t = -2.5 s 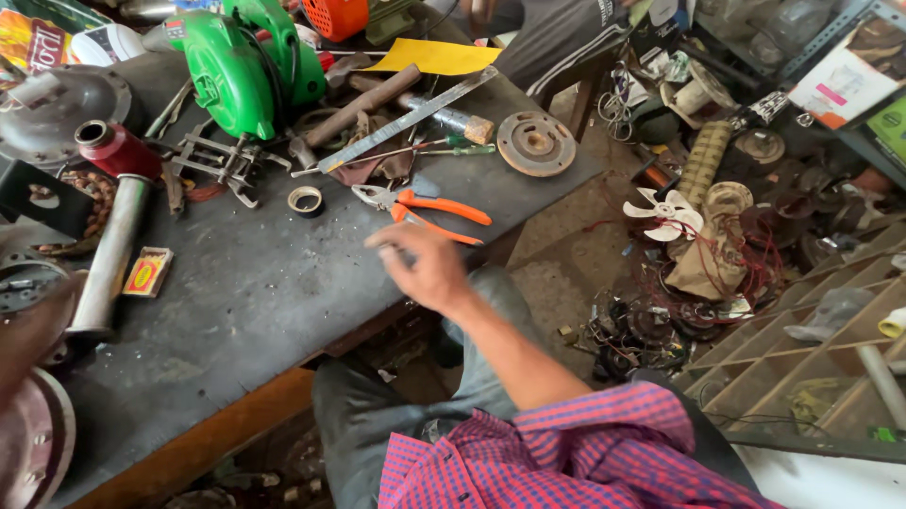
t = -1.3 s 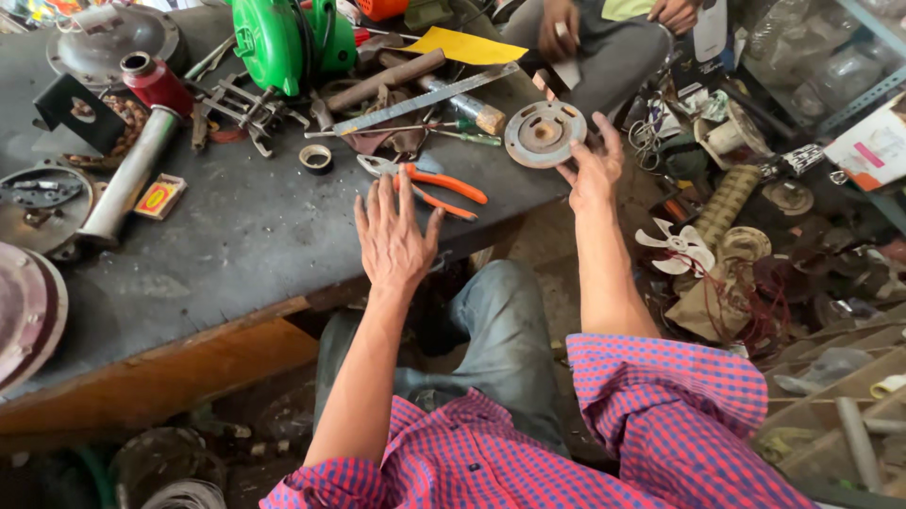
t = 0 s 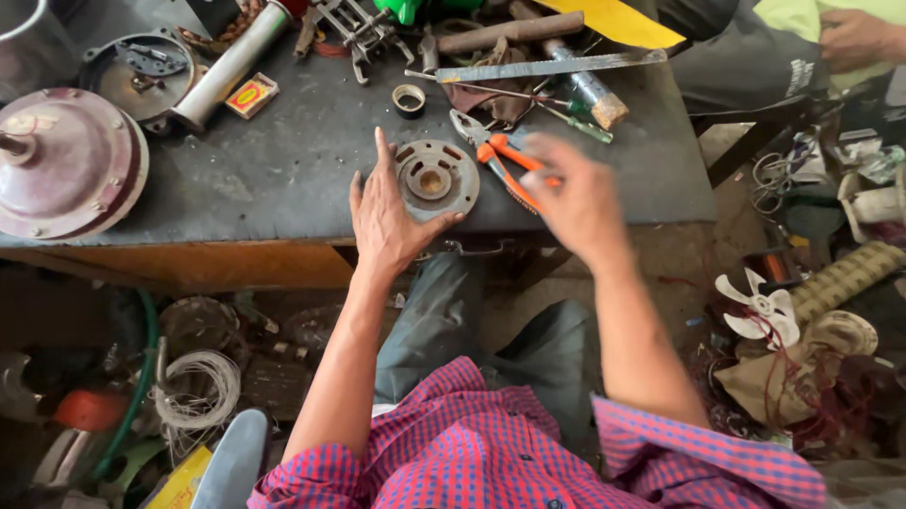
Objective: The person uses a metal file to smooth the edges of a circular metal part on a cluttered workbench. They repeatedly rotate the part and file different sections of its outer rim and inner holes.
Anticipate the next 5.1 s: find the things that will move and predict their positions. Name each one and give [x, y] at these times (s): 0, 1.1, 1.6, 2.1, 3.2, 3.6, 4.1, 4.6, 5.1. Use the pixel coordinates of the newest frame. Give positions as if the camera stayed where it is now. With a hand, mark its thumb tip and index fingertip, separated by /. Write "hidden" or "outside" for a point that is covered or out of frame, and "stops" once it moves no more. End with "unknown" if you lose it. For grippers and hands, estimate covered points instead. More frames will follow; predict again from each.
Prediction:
round slotted metal plate: [432, 182] [443, 168] [447, 163] [452, 166] [441, 167] [435, 168] [442, 163] stops
long flat metal file blade: [552, 66] [542, 70] [643, 42] [712, 225] [546, 279] [489, 257] [478, 233] [484, 200] [488, 215]
left hand: [459, 223]/[372, 131] [465, 219]/[398, 129] [477, 215]/[410, 123] [468, 185]/[411, 115] [430, 150]/[461, 99] [444, 152]/[466, 96] [449, 154]/[475, 97] [448, 156]/[473, 93] [449, 153]/[472, 83]
right hand: [530, 181]/[530, 141] [532, 88]/[531, 63] [631, 30]/[645, 22] [761, 307]/[744, 304] [540, 281]/[567, 245] [484, 268]/[499, 228] [476, 238]/[486, 196] [487, 219]/[489, 180] [487, 215]/[490, 177]

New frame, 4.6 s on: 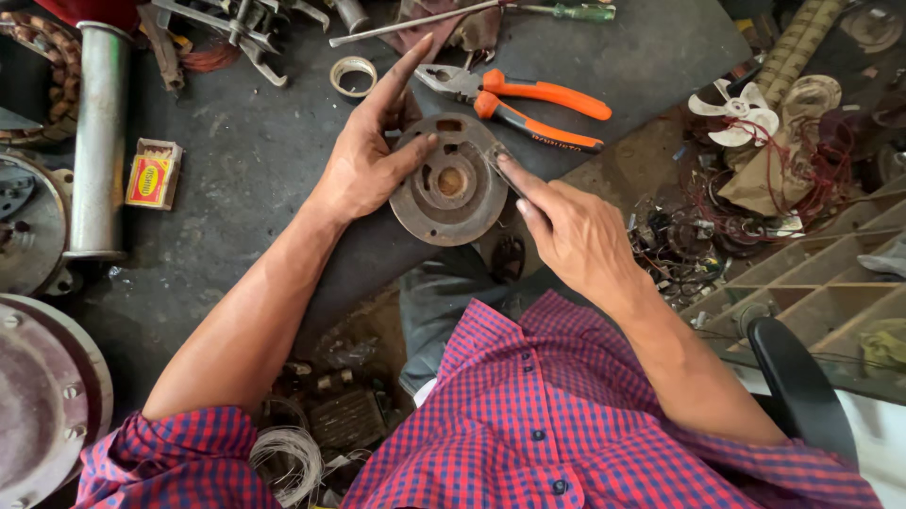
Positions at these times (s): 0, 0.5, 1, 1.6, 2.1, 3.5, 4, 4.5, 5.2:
long flat metal file blade: [538, 212] [554, 232] [545, 201] [541, 207] [536, 187] [571, 241] [542, 202] [542, 192] [532, 191]
left hand: [432, 151]/[425, 44] [434, 150]/[420, 34] [437, 149]/[421, 32] [440, 144]/[420, 28] [441, 148]/[417, 31] [435, 172]/[412, 43] [440, 182]/[401, 45] stops
right hand: [530, 215]/[511, 166] [528, 209]/[509, 159] [534, 205]/[515, 159] [525, 199]/[507, 148] [521, 186]/[501, 134] [554, 237]/[531, 188] [540, 209]/[518, 161] [538, 193]/[517, 145] [525, 193]/[505, 142]

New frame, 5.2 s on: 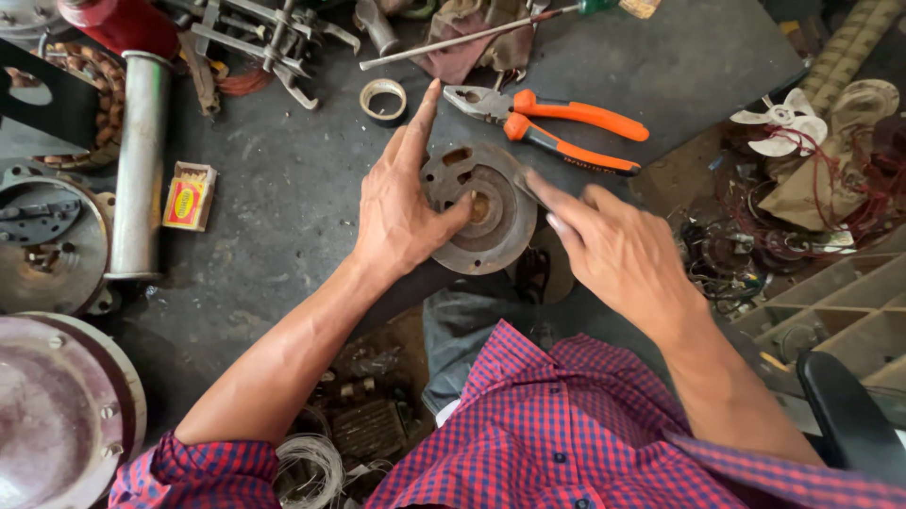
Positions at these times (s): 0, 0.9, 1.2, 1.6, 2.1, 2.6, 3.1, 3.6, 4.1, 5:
round slotted metal plate: [474, 209] [480, 210] [486, 206] [488, 235] [456, 222] [449, 190] stops
long flat metal file blade: [559, 221] [561, 205] [577, 212] [549, 216] [555, 243] [529, 198] [519, 183] [514, 190] [534, 207] [593, 214]
left hand: [468, 204]/[429, 77] [472, 208]/[432, 80] [475, 201]/[433, 72] [483, 234]/[442, 103] [440, 178]/[390, 107] [444, 158]/[408, 101] [428, 146]/[409, 84] [426, 145]/[408, 76] [423, 136]/[404, 79] [423, 138]/[403, 83]
right hand: [552, 222]/[533, 171] [547, 203]/[524, 154] [560, 203]/[532, 152] [543, 216]/[523, 168] [545, 244]/[525, 194] [525, 198]/[500, 158] [519, 194]/[495, 154] [520, 201]/[496, 158] [528, 207]/[507, 165] [495, 181]/[468, 138]

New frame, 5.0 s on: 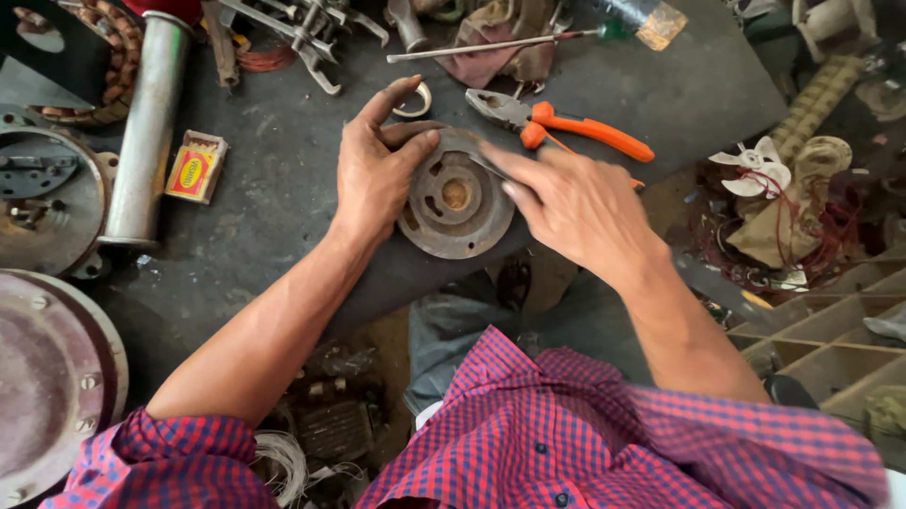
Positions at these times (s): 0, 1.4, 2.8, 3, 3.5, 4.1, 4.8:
round slotted metal plate: [454, 195] [463, 195] [464, 198] [461, 198] [462, 199] [425, 186] [423, 191]
long flat metal file blade: [602, 229] [635, 209] [624, 198] [606, 192] [622, 215] [574, 267] [519, 247]
left hand: [434, 139]/[418, 82] [435, 126]/[416, 77] [431, 125]/[411, 78] [431, 123]/[411, 78] [430, 123]/[412, 79] [438, 165]/[418, 61] [435, 160]/[416, 78]
right hand: [507, 189]/[484, 144] [502, 161]/[473, 122] [487, 162]/[457, 120] [486, 165]/[455, 127] [507, 175]/[484, 136] [548, 261]/[532, 210] [509, 248]/[489, 202]

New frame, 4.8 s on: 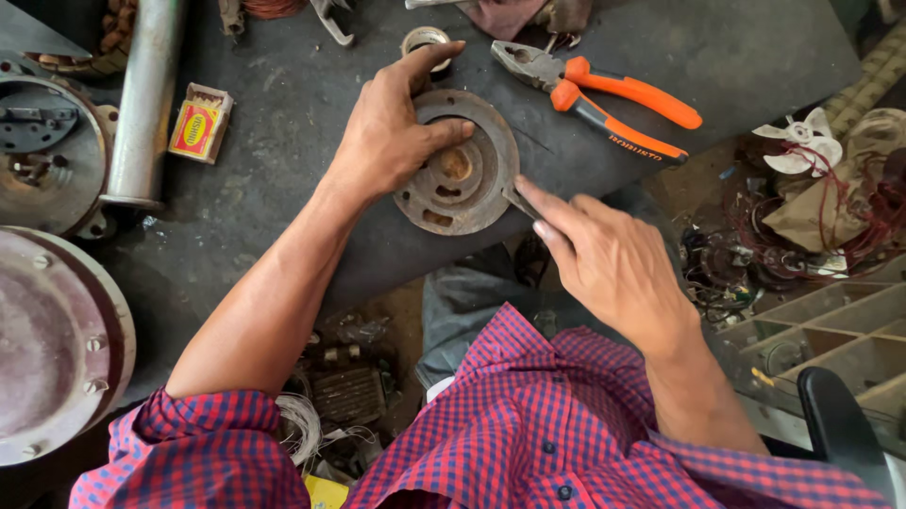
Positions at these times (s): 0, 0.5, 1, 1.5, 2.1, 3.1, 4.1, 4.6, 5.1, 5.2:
long flat metal file blade: [552, 229] [535, 223] [539, 184] [538, 197] [526, 159] [521, 146] [627, 222] [621, 195] [637, 213] [637, 209]
left hand: [468, 130]/[455, 39] [468, 133]/[453, 39] [470, 134]/[457, 43] [474, 137]/[457, 37] [480, 140]/[467, 35] [477, 142]/[462, 37] [479, 145]/[459, 33] stops
right hand: [541, 230]/[524, 180] [537, 228]/[523, 177] [542, 205]/[531, 158] [543, 208]/[530, 160] [534, 185]/[521, 137] [541, 171]/[524, 129] [529, 162]/[510, 114] [516, 155]/[496, 110] [517, 154]/[494, 110] [516, 150]/[493, 103]

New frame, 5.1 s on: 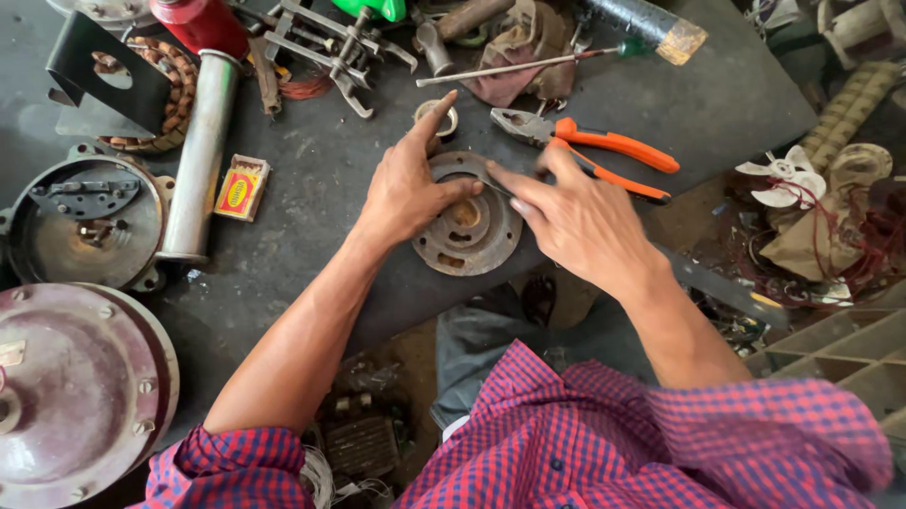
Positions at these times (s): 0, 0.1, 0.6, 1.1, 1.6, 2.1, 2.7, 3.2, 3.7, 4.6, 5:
round slotted metal plate: [464, 213] [463, 214] [466, 213] [463, 214] [465, 216] [466, 216] [457, 216] [451, 215] [448, 217] stops
long flat metal file blade: [623, 245] [622, 242] [612, 231] [605, 223] [610, 214] [611, 201] [594, 245] [520, 229] [522, 243] [514, 234] [514, 237]
left hand: [478, 194]/[451, 88] [477, 194]/[451, 89] [477, 193]/[445, 83] [477, 195]/[443, 81] [478, 199]/[434, 75] [478, 200]/[436, 77] [452, 175]/[436, 100] [456, 177]/[434, 111] [452, 175]/[423, 107] [451, 179]/[419, 110] [450, 182]/[416, 110]
right hand: [509, 197]/[484, 160] [507, 194]/[483, 154] [506, 193]/[486, 158] [494, 188]/[472, 153] [495, 187]/[466, 152] [491, 187]/[462, 155] [574, 241]/[562, 192] [528, 245]/[514, 206] [526, 248]/[510, 205] [521, 239]/[503, 198] [513, 234]/[496, 195]

